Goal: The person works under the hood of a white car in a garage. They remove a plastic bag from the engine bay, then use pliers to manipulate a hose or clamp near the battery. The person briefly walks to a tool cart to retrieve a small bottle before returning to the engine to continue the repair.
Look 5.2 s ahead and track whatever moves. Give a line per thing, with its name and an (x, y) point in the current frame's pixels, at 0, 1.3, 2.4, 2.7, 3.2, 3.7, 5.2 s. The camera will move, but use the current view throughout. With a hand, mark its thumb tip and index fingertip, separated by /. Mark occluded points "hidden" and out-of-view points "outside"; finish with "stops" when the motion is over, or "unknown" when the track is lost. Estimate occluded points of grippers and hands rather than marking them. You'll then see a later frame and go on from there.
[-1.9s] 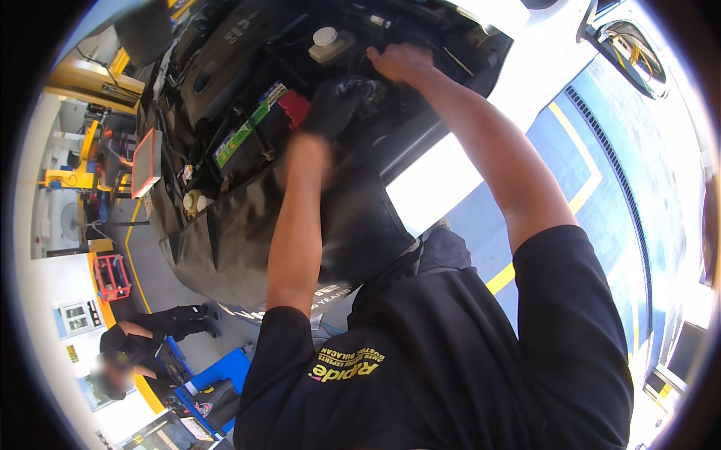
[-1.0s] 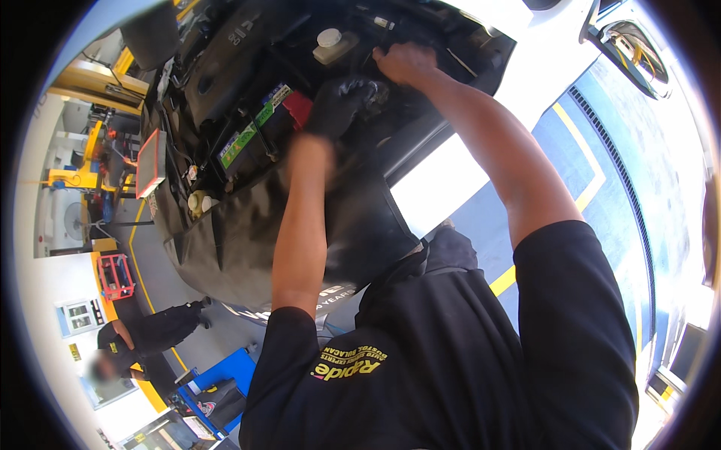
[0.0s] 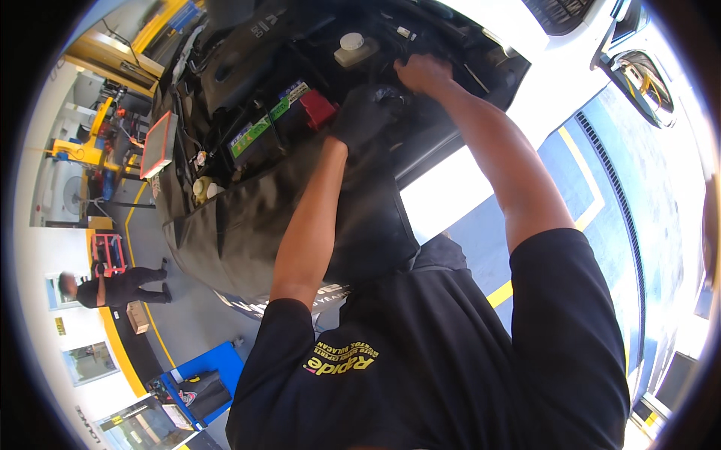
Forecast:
clear plastic bag of yellow-green fluid: (386, 97) (385, 106) (389, 118) (386, 118) stops
left hand: (396, 101)/(397, 97) (419, 121)/(421, 116) (424, 116)/(415, 100) (418, 115)/(409, 97) (414, 111)/(404, 95) stops
right hand: (395, 61)/(414, 67) (423, 65)/(454, 77) (413, 63)/(441, 87) stops

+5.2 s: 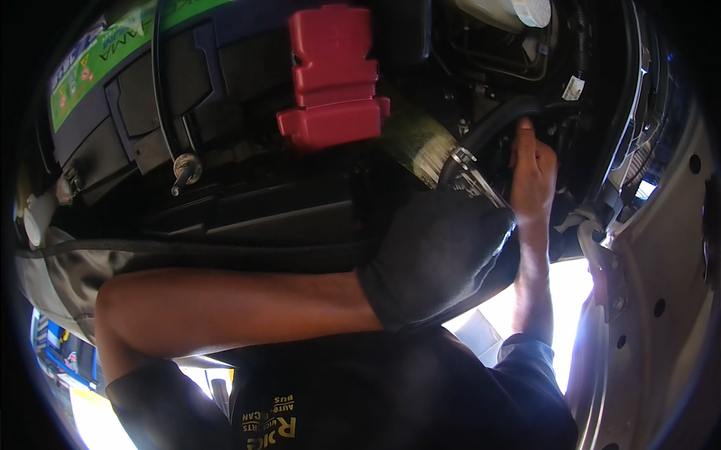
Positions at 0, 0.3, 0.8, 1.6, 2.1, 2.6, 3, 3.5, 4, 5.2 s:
clear plastic bag of yellow-green fluid: (430, 155) (432, 157) (440, 161) (424, 133) (507, 160) (524, 229) (534, 178) outside outside outside
black rubber hose with metal clamp: (484, 132) (483, 136) (465, 120) (578, 117) (568, 128) (511, 161) (461, 189) (461, 189) hidden hidden
left hand: (487, 247)/(506, 221) (490, 248)/(510, 224) (494, 239)/(510, 217) (481, 210)/(493, 184) (555, 150)/(531, 130) (576, 143)/(559, 124) (578, 165)/(591, 115) unknown
right hand: (525, 119)/(512, 162) (519, 133)/(529, 126) (503, 124)/(474, 96) (572, 101)/(566, 66) (561, 106)/(556, 67) (554, 147)/(567, 121) (626, 294)/(678, 222) unknown

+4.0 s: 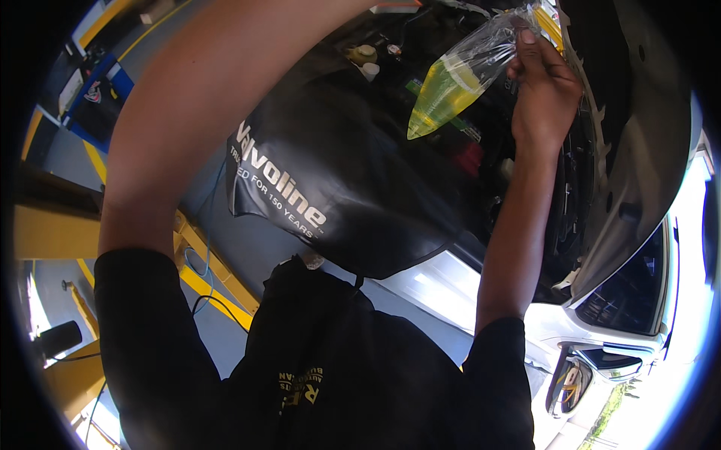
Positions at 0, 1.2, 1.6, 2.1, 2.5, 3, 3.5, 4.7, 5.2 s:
clear plastic bag of yellow-green fluid: (460, 79) (120, 37) (134, 13) outside outside hidden hidden outside outside

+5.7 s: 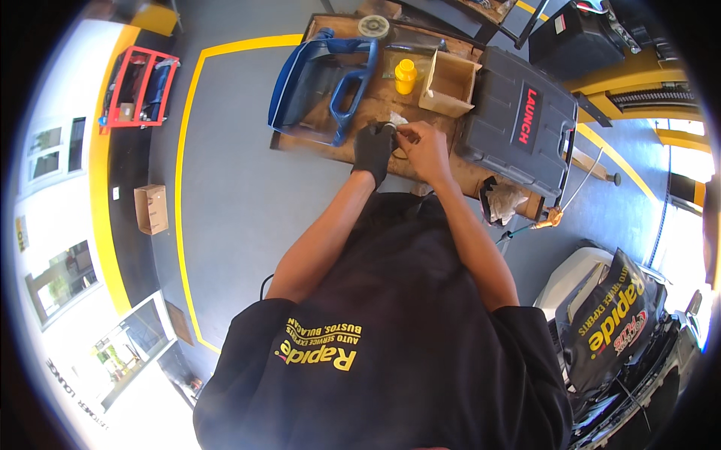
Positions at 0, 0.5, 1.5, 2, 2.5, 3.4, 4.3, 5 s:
clear plastic bag of yellow-green fluid: (397, 128) (407, 131) (406, 139) (410, 136) (434, 122) (457, 71) (437, 121) hidden
small open cardboard box: (448, 83) (448, 83) (448, 83) (448, 83) (448, 83) (434, 107) (421, 130) (421, 130)
thin black rubber O-ring: (401, 150) (401, 150) (401, 150) (401, 150) (401, 150) (401, 150) hidden (490, 381)
left hand: (391, 126)/(397, 130) (404, 120)/(398, 114) (403, 123)/(407, 127) (408, 118)/(406, 112) (434, 105)/(438, 88) (423, 127)/(421, 121) (401, 151)/(411, 136) (484, 385)/(489, 382)
right hand: (401, 136)/(402, 127) (411, 125)/(418, 123) (414, 125)/(416, 120) (416, 119)/(420, 117) (466, 73)/(469, 71) (511, 30)/(511, 33) (479, 158)/(485, 153) (412, 398)/(416, 396)

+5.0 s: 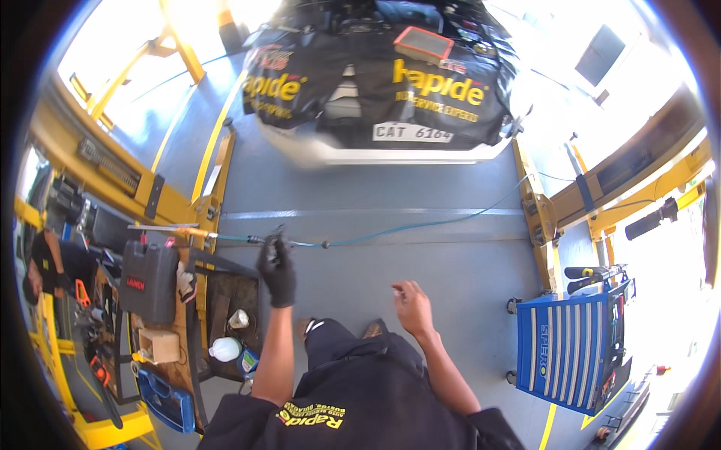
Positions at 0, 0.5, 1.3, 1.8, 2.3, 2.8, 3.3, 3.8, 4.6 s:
left hand: (281, 240)/(284, 230) (462, 137)/(462, 132) (556, 67)/(554, 67) (518, 33)/(516, 35) (472, 18)/(467, 17) (463, 21)/(459, 21) (463, 25)/(459, 24) (468, 22)/(466, 24) (472, 23)/(471, 25)
right hand: (400, 291)/(398, 286) (543, 251)/(542, 251) (571, 185)/(569, 185) (561, 109)/(559, 109) (535, 55)/(533, 53) (502, 31)/(501, 30) (503, 35)/(502, 35) (498, 23)/(496, 21) (481, 24)/(477, 22)

